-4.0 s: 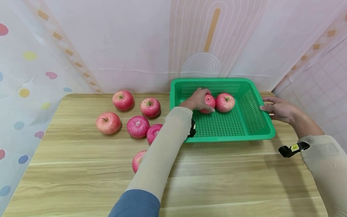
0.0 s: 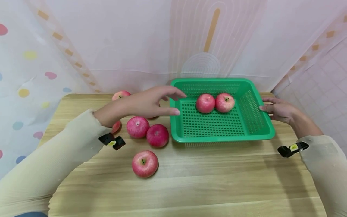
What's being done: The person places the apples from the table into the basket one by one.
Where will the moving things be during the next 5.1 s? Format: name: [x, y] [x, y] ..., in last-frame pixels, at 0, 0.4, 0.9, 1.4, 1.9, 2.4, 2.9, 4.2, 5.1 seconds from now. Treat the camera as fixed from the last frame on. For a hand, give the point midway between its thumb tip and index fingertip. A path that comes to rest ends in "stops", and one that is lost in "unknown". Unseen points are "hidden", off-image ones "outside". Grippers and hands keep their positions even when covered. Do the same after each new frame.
red apple: [145, 164] [145, 164] [145, 164] [145, 164] [145, 164] [145, 164] [145, 163] [143, 163] [140, 156]
left hand: [174, 105] [158, 113] [150, 124] [142, 137] [139, 149] [142, 160] [142, 163] [141, 163] [138, 156]

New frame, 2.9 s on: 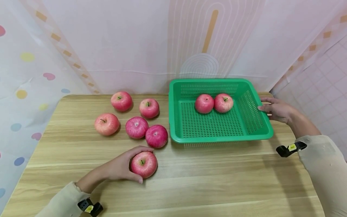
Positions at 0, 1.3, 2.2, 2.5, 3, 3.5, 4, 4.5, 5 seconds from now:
red apple: [144, 164] [142, 164] [139, 157] [138, 152] [137, 144] [138, 134] [147, 118] [155, 105] [165, 92]
left hand: [141, 164] [140, 164] [137, 157] [136, 152] [136, 144] [138, 134] [146, 120] [155, 107] [164, 93]

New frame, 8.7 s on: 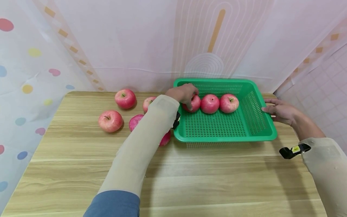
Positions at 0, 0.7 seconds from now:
left hand: [187, 102] [196, 96]

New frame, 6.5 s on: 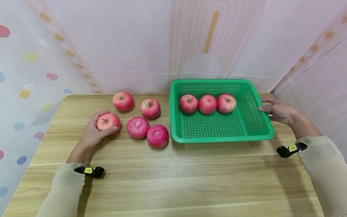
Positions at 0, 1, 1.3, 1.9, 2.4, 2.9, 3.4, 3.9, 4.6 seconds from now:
pale red apple: [108, 124] [102, 121] [100, 120] [101, 115] [107, 109] [120, 103] [131, 95] [149, 88] [172, 82]
left hand: [106, 119] [100, 116] [99, 115] [100, 111] [106, 107] [119, 100] [131, 92] [149, 86] [172, 79]

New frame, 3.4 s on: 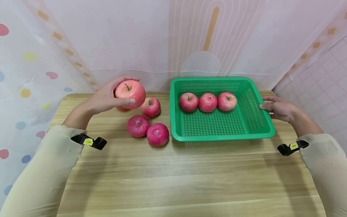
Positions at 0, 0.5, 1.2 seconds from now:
pale red apple: [130, 94] [148, 87] [172, 80]
left hand: [130, 91] [148, 84] [172, 78]

